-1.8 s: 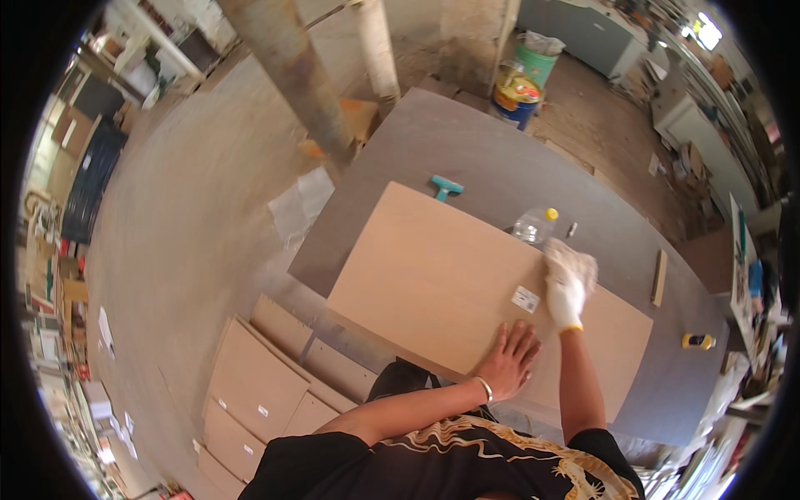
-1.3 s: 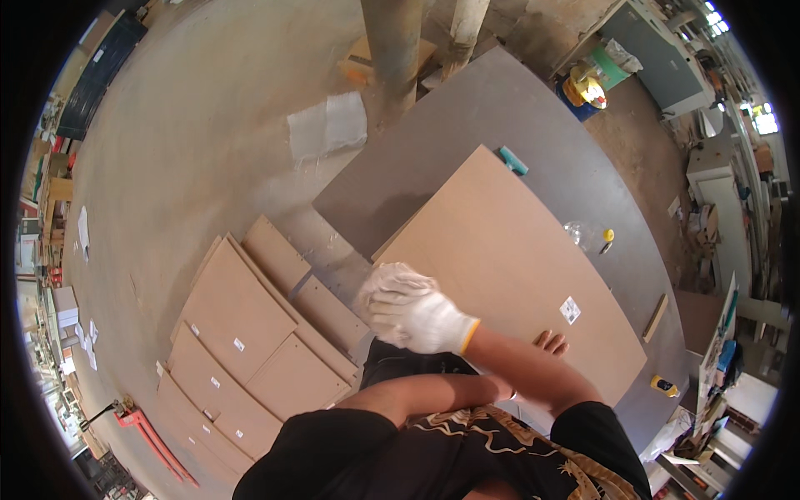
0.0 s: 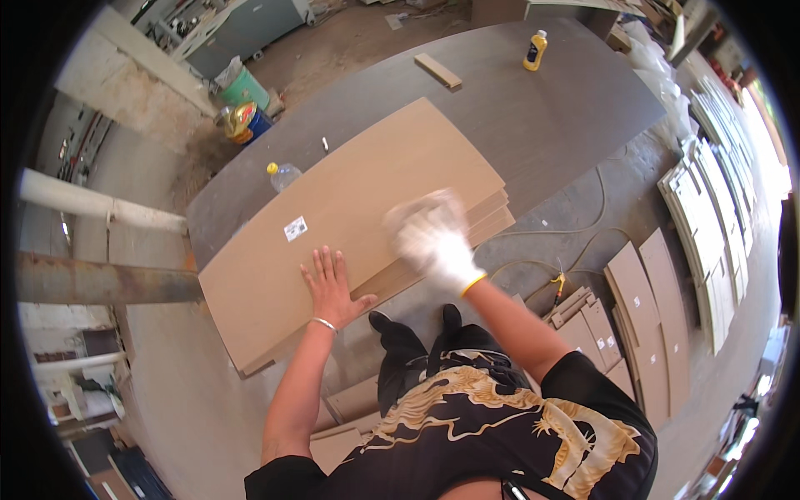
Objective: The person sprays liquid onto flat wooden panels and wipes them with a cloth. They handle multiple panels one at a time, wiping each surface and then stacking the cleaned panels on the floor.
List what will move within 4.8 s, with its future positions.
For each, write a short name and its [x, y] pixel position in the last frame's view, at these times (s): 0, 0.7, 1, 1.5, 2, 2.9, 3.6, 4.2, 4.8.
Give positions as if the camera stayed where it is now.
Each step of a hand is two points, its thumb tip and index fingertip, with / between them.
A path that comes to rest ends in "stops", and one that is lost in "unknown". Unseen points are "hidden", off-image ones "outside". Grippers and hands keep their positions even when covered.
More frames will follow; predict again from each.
off-white wiping cloth: [419, 219] [523, 295] [506, 269] [375, 253] [453, 124] [239, 341] [201, 288] [364, 281] [356, 298]
tan wooden panel with label: [350, 225] [351, 240] [306, 180] [376, 229] [356, 247] stops
left hand: [373, 298]/[336, 253] [276, 343]/[280, 310] [229, 154]/[223, 172] [284, 203]/[278, 191] [320, 295]/[320, 271] [334, 279]/[321, 253] [361, 299]/[350, 279] [344, 345]/[345, 337] [345, 310]/[321, 275]
right hand: [419, 250]/[414, 246] [537, 298]/[528, 288] [527, 274]/[518, 263] [362, 294]/[355, 274] [444, 121]/[445, 111] [252, 344]/[244, 343] [216, 313]/[213, 312] [388, 313]/[371, 311] [358, 322]/[346, 307]

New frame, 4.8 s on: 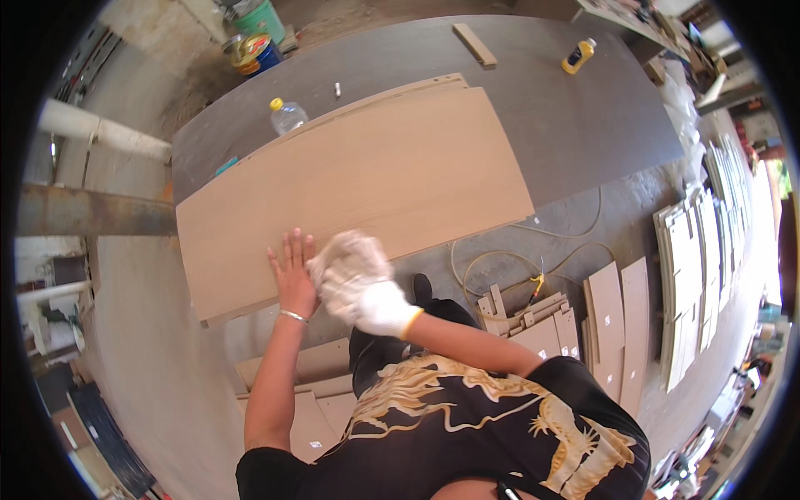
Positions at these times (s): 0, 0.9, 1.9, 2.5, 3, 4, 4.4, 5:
off-white wiping cloth: [348, 265] [587, 154] [342, 398] [351, 394] [326, 409] [344, 444] [343, 439] [362, 425]
tan wooden panel with label: [356, 194] [333, 277] [320, 410] [344, 409] [338, 395] [362, 448] stops
tan wooden panel with label: [342, 489] [342, 489] [342, 489] [342, 489] [342, 489] outside stops
left hand: [328, 273]/[310, 231] [365, 368]/[339, 354] [325, 452]/[333, 455] [363, 446]/[363, 447] [410, 412]/[428, 408] [423, 453]/[444, 462] stops
right hand: [344, 292]/[334, 273] [594, 143]/[587, 116] [329, 387]/[328, 380] [338, 383]/[342, 385] [315, 416]/[316, 413] [334, 452]/[334, 449] [334, 446]/[333, 443] [347, 421]/[350, 420]

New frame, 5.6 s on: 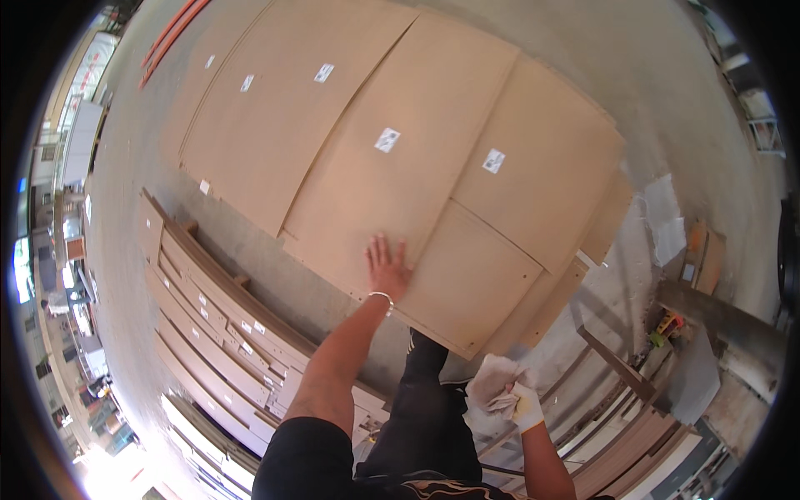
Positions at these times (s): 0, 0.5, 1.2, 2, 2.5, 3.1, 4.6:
off-white wiping cloth: [496, 384] [436, 139] [398, 66] stops
tan wooden panel with label: [394, 156] [417, 172] stops
left hand: [410, 265]/[401, 238] [369, 221]/[342, 210] [374, 227]/[344, 212] stops
right hand: [512, 382]/[509, 373] [427, 175]/[426, 164] [392, 95]/[383, 85] [386, 117]/[387, 120] [384, 118]/[386, 117] [381, 123]/[382, 127] [386, 113]/[387, 118]

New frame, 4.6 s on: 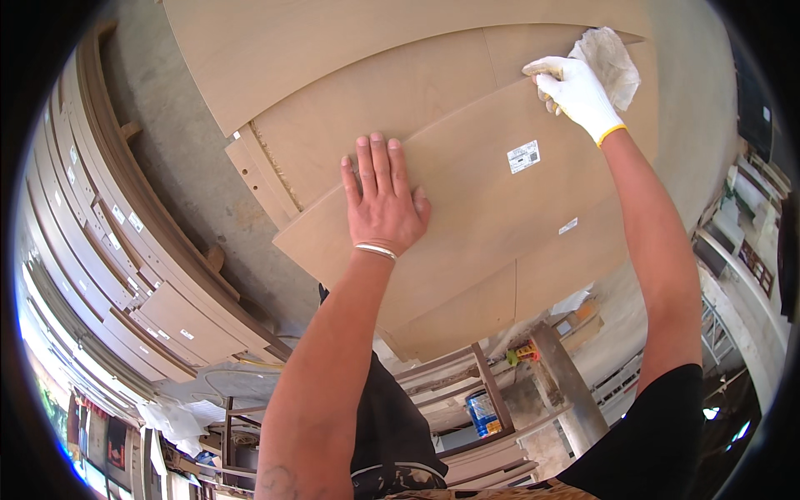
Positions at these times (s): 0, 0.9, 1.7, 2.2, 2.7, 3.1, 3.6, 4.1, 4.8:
off-white wiping cloth: [608, 66] [608, 66] [608, 66] [608, 66] [608, 66] [608, 66] [586, 74] [544, 264] [441, 395]
tan wooden panel with label: [506, 175] [506, 175] [506, 175] [506, 175] [506, 175] [506, 175] [506, 175] [516, 162] [610, 179]
right hand: [543, 78]/[528, 75] [525, 85]/[509, 81] [526, 79]/[515, 79] [507, 91]/[492, 86] [483, 100]/[470, 92] [564, 119]/[564, 103] [552, 76]/[559, 61] [566, 277]/[556, 253] [462, 404]/[445, 383]

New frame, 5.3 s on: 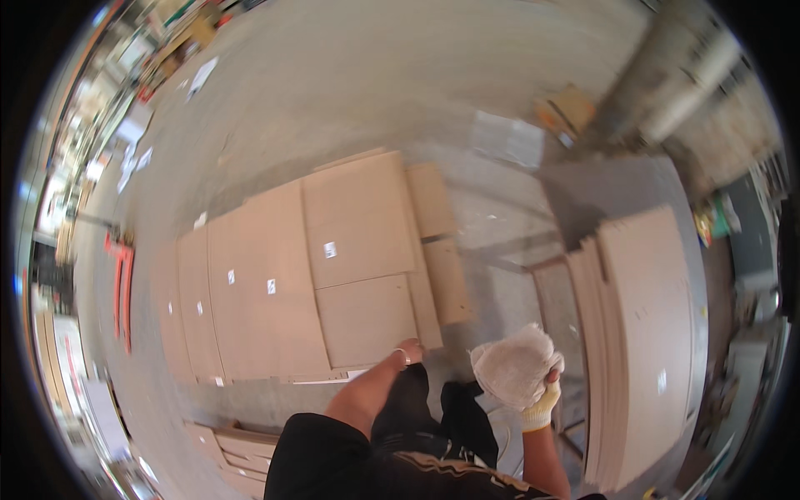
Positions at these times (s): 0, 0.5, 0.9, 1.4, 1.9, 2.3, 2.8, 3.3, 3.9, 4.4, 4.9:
off-white wiping cloth: [515, 365] [599, 461] [616, 485] [644, 460] [681, 405] [667, 245] [661, 208] [659, 209] [615, 360] [621, 377] [621, 441]
left hand: [421, 353]/[420, 349] [542, 373]/[545, 368] [626, 332]/[640, 321] [623, 331]/[643, 313] [619, 340]/[637, 318] [622, 357]/[634, 335] [631, 373]/[642, 353] [630, 375]/[637, 360] [567, 403]/[581, 392] [570, 280]/[599, 261] [559, 274]/[592, 253]
right hand: [559, 376]/[542, 352] [590, 488]/[603, 457] [601, 474]/[611, 468] [638, 451]/[643, 448] [672, 400]/[679, 393] [654, 245]/[663, 233] [645, 212]/[643, 202] [642, 219]/[641, 210] [597, 391]/[600, 373] [606, 379]/[617, 371] [604, 437]/[615, 433]

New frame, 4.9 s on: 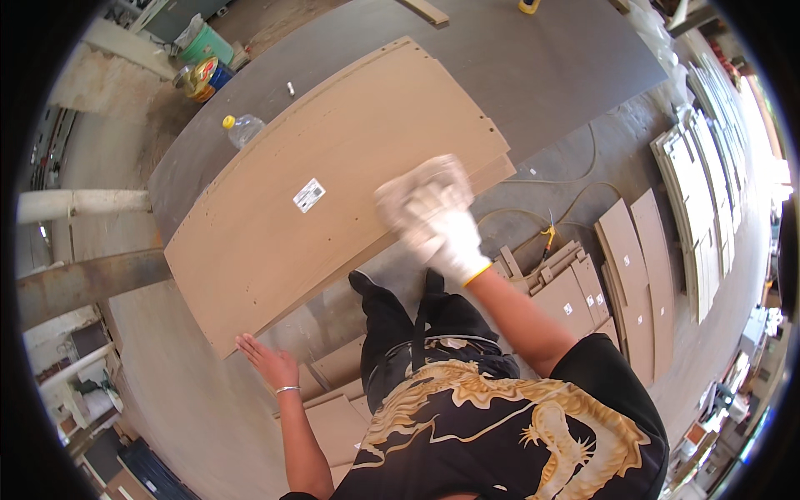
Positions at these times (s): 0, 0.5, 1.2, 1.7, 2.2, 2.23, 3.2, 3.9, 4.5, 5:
off-white wiping cloth: [420, 195] [542, 174] [516, 273] [505, 267] [517, 308] [519, 304] [360, 144] [343, 143] [370, 223] [427, 55]
tan wooden panel with drilled holes: [328, 187] [328, 187] [335, 235] [295, 148] [346, 192] [344, 194] [324, 202] stops
clear bottle with yellow cap: [245, 129] [245, 129] [245, 129] [245, 129] [245, 129] [245, 129] [262, 70] [267, 103] [260, 119] [260, 119]
left hand: [276, 350]/[244, 334] [339, 266]/[311, 221] [326, 329]/[311, 292] [209, 99]/[199, 117] [249, 144]/[246, 145] [246, 146]/[242, 147] [294, 84]/[301, 76] [276, 114]/[267, 101] [252, 209]/[242, 186] [276, 280]/[273, 251]
right hand: [417, 233]/[410, 212] [555, 176]/[542, 168] [528, 275]/[522, 268] [522, 276]/[517, 265] [537, 334]/[535, 312] [538, 332]/[537, 307] [385, 135]/[373, 131] [382, 139]/[370, 131] [378, 245]/[370, 226] [429, 78]/[425, 61]

